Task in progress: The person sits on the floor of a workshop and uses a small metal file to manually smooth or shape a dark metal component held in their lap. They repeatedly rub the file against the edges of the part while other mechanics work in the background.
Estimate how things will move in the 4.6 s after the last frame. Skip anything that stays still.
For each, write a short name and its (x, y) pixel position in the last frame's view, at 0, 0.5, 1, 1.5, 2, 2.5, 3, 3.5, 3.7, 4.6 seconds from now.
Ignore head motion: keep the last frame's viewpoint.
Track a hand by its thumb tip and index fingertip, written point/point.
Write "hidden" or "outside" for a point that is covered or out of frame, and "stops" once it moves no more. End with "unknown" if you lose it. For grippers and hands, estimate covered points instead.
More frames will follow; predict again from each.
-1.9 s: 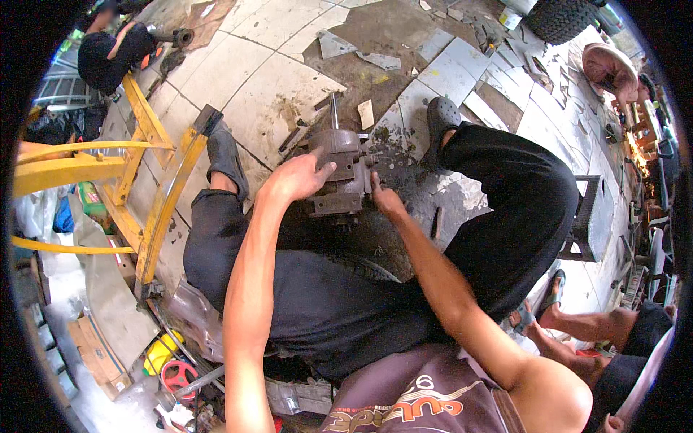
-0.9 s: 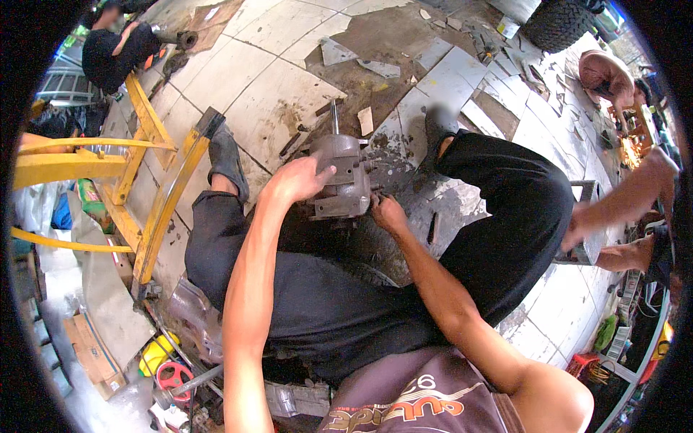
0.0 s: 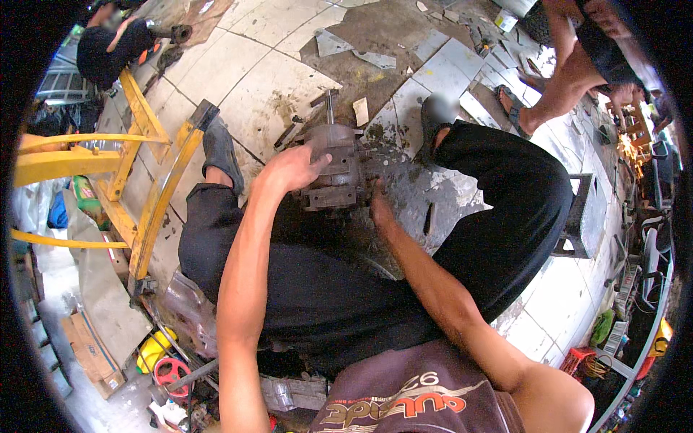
right hand: (379, 177)/(361, 185) (361, 195)/(367, 195) (374, 218)/(372, 186) (372, 209)/(375, 206) (372, 207)/(372, 200) (368, 216)/(370, 210) (366, 218)/(373, 189) (371, 209)/(372, 198) (372, 209)/(373, 204) (369, 209)/(371, 205)

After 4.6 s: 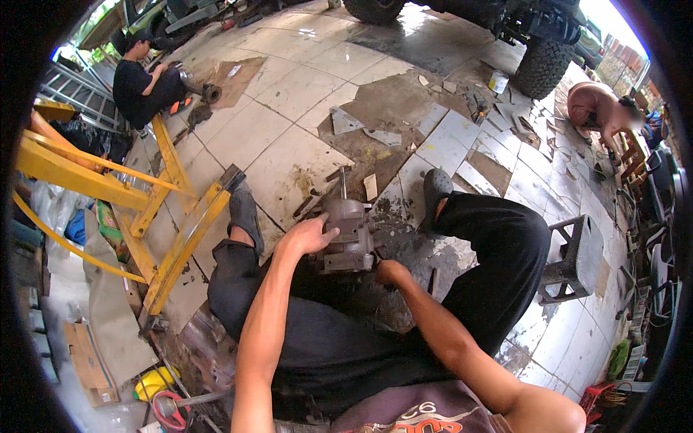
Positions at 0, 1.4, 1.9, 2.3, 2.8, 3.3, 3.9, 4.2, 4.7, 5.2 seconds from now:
dark metal gearbox housing with shaft: (346, 236) (342, 237) (362, 229) (354, 234) (349, 235) (345, 236) (342, 238) (346, 236) stops
left hand: (338, 231)/(322, 214) (339, 233)/(324, 215) (356, 226)/(343, 207) (346, 230)/(332, 211) (344, 231)/(329, 213) (338, 232)/(324, 215) (334, 235)/(321, 218) (337, 235)/(323, 217) (344, 231)/(329, 213) (342, 231)/(327, 214)

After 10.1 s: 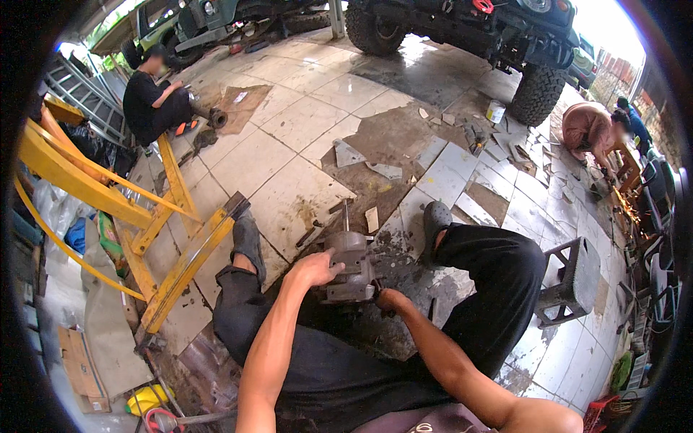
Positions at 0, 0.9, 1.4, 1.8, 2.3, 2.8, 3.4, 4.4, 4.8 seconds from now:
left hand: (342, 267)/(330, 250) (343, 269)/(331, 252) (346, 279)/(335, 263) (345, 292)/(333, 285) (342, 250)/(327, 254) (346, 275)/(334, 259) (344, 271)/(335, 254) (342, 270)/(334, 255) (348, 269)/(339, 254)

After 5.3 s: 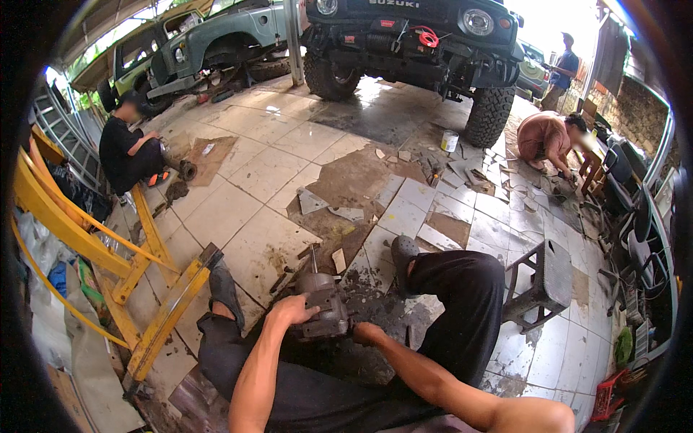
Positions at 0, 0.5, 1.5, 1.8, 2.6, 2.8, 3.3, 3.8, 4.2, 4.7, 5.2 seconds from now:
dark metal gearbox housing with shaft: (319, 306) (325, 303) (327, 304) (321, 306) (323, 306) (321, 306) (333, 301) (333, 302) (325, 305) stops
right hand: (363, 341)/(362, 337) (369, 339)/(365, 335) (361, 336)/(364, 336) (357, 340)/(359, 341) (357, 340)/(363, 343) (354, 338)/(357, 338) (369, 334)/(373, 333) (371, 333)/(372, 332) (360, 333)/(362, 332) (359, 333)/(362, 332) (354, 323)/(358, 319)

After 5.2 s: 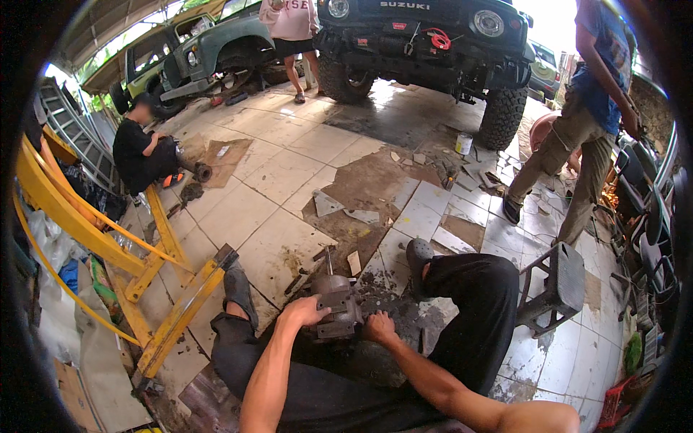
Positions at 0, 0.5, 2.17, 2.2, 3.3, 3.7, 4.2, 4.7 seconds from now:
right hand: (366, 326)/(370, 322) (368, 333)/(368, 329) (380, 340)/(381, 336) (381, 339)/(382, 336) (367, 336)/(368, 335) (367, 328)/(370, 327) (369, 335)/(371, 334) (370, 336)/(371, 335)

